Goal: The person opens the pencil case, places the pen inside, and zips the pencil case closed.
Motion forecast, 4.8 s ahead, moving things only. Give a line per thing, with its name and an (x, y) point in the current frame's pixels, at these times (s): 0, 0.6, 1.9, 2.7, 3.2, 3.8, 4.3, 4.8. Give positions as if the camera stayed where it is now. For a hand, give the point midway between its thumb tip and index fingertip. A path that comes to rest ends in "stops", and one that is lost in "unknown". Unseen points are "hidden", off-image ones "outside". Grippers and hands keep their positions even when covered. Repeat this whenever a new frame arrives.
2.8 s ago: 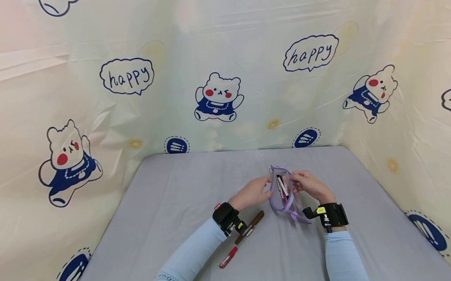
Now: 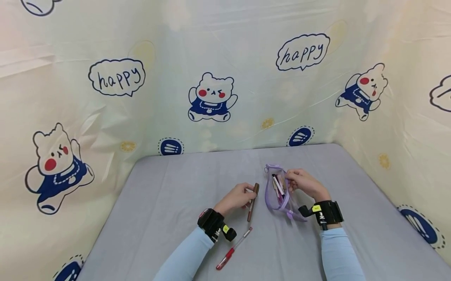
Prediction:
brown pen: (252, 203) (266, 195) (273, 190) stops
red and clear pen: (234, 248) (234, 248) (234, 248) (234, 248) (234, 248) (228, 251) (230, 247) (240, 218)
left hand: (250, 194) (262, 186) (264, 179) (243, 190) (243, 212) (239, 233) (238, 231) (240, 202)

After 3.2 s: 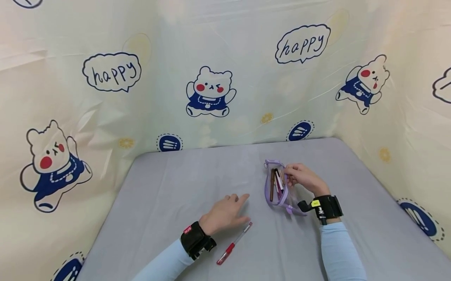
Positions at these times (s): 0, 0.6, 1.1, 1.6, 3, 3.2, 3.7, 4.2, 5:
red and clear pen: (235, 243) (228, 246) (230, 243) (239, 214) (268, 189) (272, 188) stops
left hand: (242, 209) (239, 229) (237, 227) (240, 198) (264, 174) (265, 173) (265, 169) (260, 168) (261, 166)

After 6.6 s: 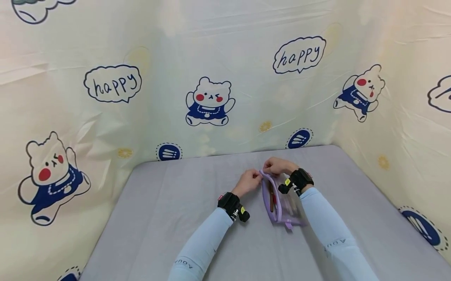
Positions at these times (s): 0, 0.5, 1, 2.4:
left hand: (255, 178) (256, 180) (259, 188) (261, 215)

